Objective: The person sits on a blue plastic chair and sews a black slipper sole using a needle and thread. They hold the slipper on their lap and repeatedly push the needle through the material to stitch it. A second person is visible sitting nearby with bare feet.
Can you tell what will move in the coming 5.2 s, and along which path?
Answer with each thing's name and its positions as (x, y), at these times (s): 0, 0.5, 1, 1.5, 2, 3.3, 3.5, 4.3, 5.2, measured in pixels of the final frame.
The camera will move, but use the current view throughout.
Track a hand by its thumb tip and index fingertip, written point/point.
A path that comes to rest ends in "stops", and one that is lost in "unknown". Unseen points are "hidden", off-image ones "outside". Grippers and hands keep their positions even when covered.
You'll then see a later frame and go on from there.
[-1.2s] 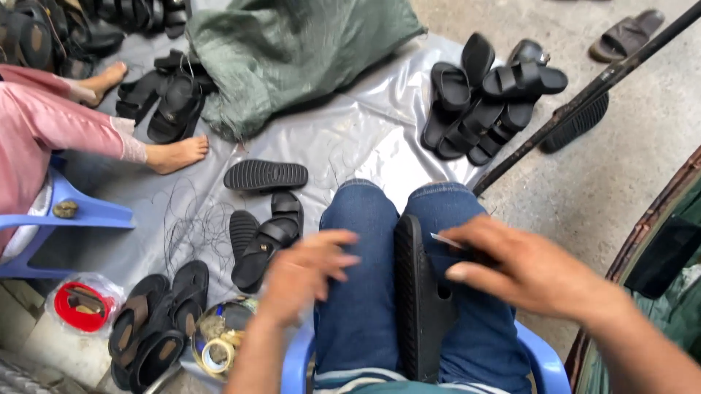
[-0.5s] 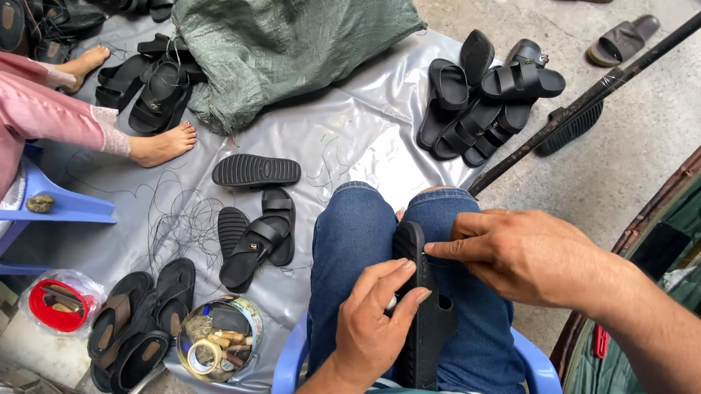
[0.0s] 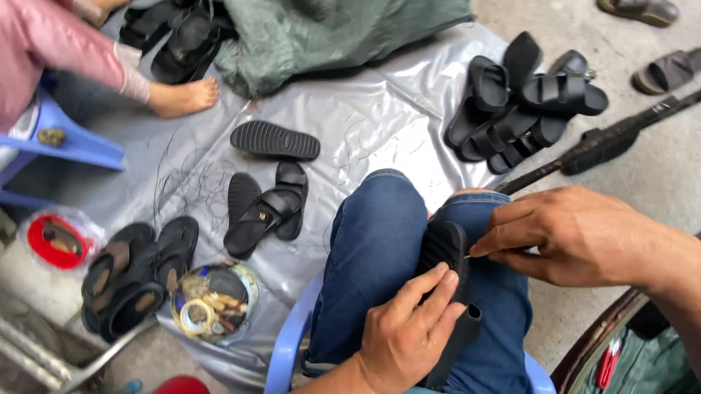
black slipper: (449, 301) (445, 293) (455, 304) (454, 307) (461, 312) (456, 313) (470, 317) (458, 314) (459, 315)
sewing awl needle: (473, 256) (459, 255) (462, 255) (465, 251) (524, 262) (463, 271) (475, 245) (491, 244) (468, 265)
left hand: (460, 301)/(453, 273) (455, 298)/(451, 270) (444, 294)/(454, 291) (440, 269)/(471, 233) (477, 264)/(484, 253) (423, 279)/(435, 257) (434, 305)/(440, 313) (427, 280)/(447, 249) (448, 289)/(456, 237)
right hand: (498, 257)/(473, 253) (476, 260)/(473, 253) (488, 271)/(468, 250) (504, 278)/(468, 246) (526, 279)/(489, 212) (481, 265)/(468, 257) (473, 248)/(464, 240) (489, 261)/(484, 248) (505, 289)/(469, 259)

